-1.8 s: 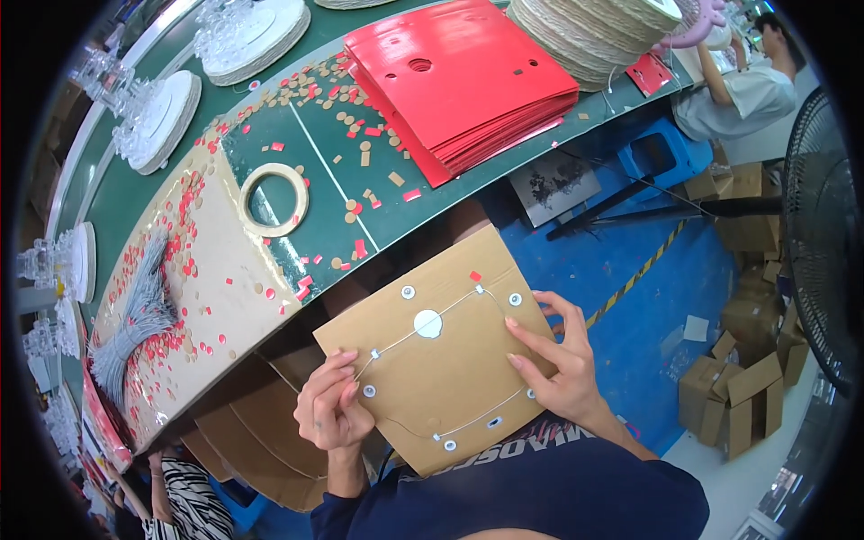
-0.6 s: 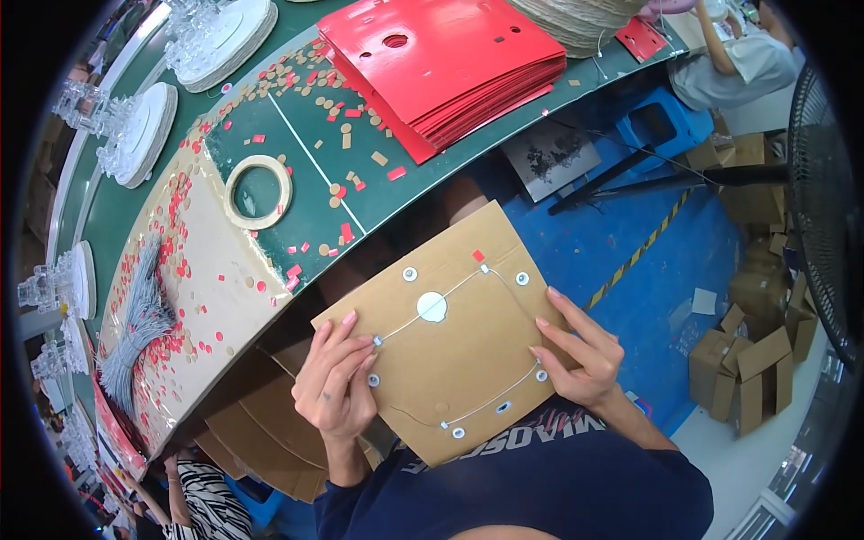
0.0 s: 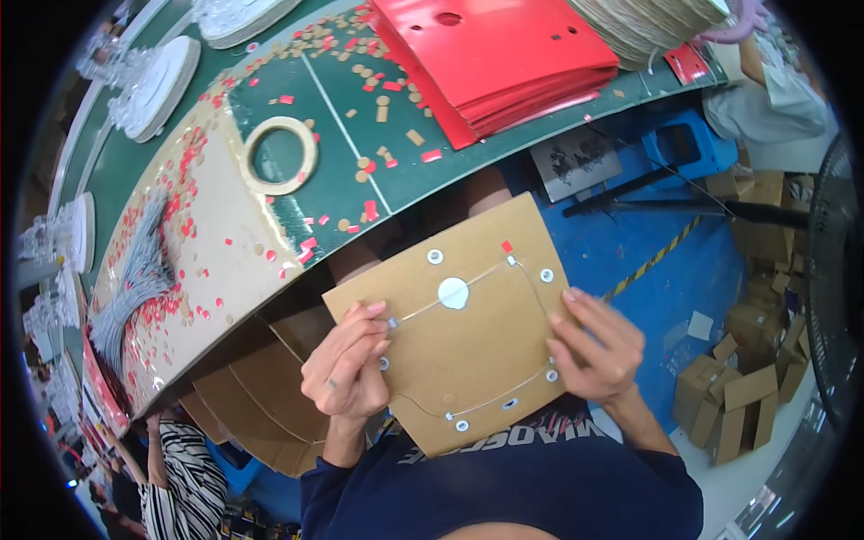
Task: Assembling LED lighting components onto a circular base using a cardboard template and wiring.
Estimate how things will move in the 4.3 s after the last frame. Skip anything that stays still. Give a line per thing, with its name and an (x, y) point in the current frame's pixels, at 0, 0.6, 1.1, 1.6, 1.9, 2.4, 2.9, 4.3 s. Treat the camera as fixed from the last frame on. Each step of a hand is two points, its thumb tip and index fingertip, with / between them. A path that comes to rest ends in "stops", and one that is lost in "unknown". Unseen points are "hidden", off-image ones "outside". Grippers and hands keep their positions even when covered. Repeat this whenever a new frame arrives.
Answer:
brown cardboard template with white fittings: (456, 327) (423, 345) (438, 373) (448, 372) (444, 372) (438, 374) (442, 376) (450, 357)
thin gray wire: (544, 310) (490, 396) (477, 435) (477, 432) (484, 429) (475, 433) (476, 436) (491, 421)
left hand: (379, 329)/(376, 330) (387, 354)/(341, 318) (390, 351)/(396, 338) (379, 331)/(374, 331) (385, 327)/(385, 322) (363, 341)/(376, 348) (382, 347)/(380, 347) (421, 320)/(421, 311)
right hand: (555, 339)/(557, 310) (439, 318)/(425, 249) (449, 307)/(431, 304) (466, 276)/(470, 286) (475, 262)/(476, 277) (467, 270)/(470, 282) (476, 286)/(459, 280) (472, 281)/(459, 277)

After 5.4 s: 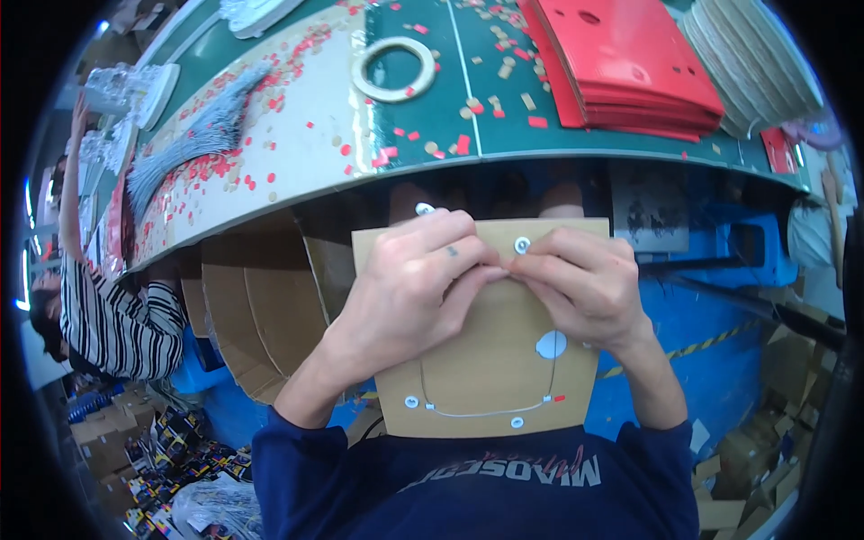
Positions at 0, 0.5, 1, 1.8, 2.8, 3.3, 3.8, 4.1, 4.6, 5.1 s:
brown cardboard template with white fittings: (482, 331) (479, 342) (464, 336) (461, 337) (474, 306) (481, 309) (467, 312) (478, 315) (487, 315) (479, 313)
thin gray wire: (489, 414) (487, 419) (482, 416) (476, 414) (426, 301) (428, 304) (458, 400) (482, 405) (493, 401) (492, 397)
left hand: (488, 274)/(486, 260) (485, 281)/(484, 269) (493, 295)/(485, 288) (480, 274)/(473, 264) (498, 286)/(491, 265) (494, 291)/(485, 272) (434, 259)/(432, 245) (456, 261)/(456, 254) (468, 259)/(477, 238) (453, 257)/(464, 237)
right hand: (524, 274)/(516, 264) (532, 282)/(519, 274) (539, 272)/(536, 266) (517, 274)/(511, 265) (511, 260)/(502, 248) (500, 260)/(494, 254) (507, 266)/(493, 244) (510, 276)/(506, 245) (521, 257)/(520, 243) (521, 258)/(500, 247)

